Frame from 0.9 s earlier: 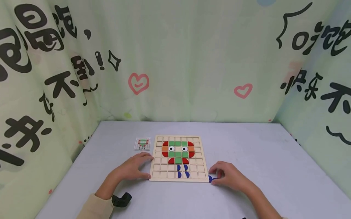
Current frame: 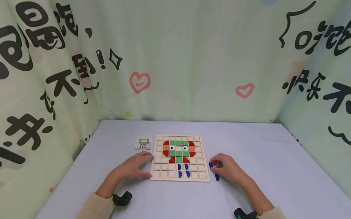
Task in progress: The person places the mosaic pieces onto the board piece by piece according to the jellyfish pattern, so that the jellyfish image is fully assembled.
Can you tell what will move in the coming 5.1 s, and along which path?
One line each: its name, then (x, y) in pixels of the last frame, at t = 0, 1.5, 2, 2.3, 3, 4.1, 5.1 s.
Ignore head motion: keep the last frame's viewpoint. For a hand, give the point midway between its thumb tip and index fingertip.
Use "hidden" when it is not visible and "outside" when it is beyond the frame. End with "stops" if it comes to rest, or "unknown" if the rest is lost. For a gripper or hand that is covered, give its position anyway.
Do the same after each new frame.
blue semicircle mosaic piece: (211, 165) (187, 165) (178, 165) (175, 166) stops
right hand: (213, 165) (189, 165) (180, 165) (177, 166) (177, 164) (215, 171) (214, 173)

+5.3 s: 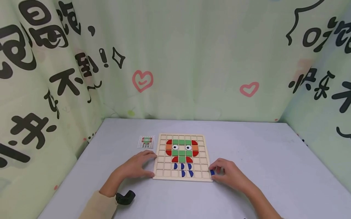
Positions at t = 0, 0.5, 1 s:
blue semicircle mosaic piece: (212, 172) (198, 170) (184, 171)
right hand: (214, 172) (199, 170) (187, 170)

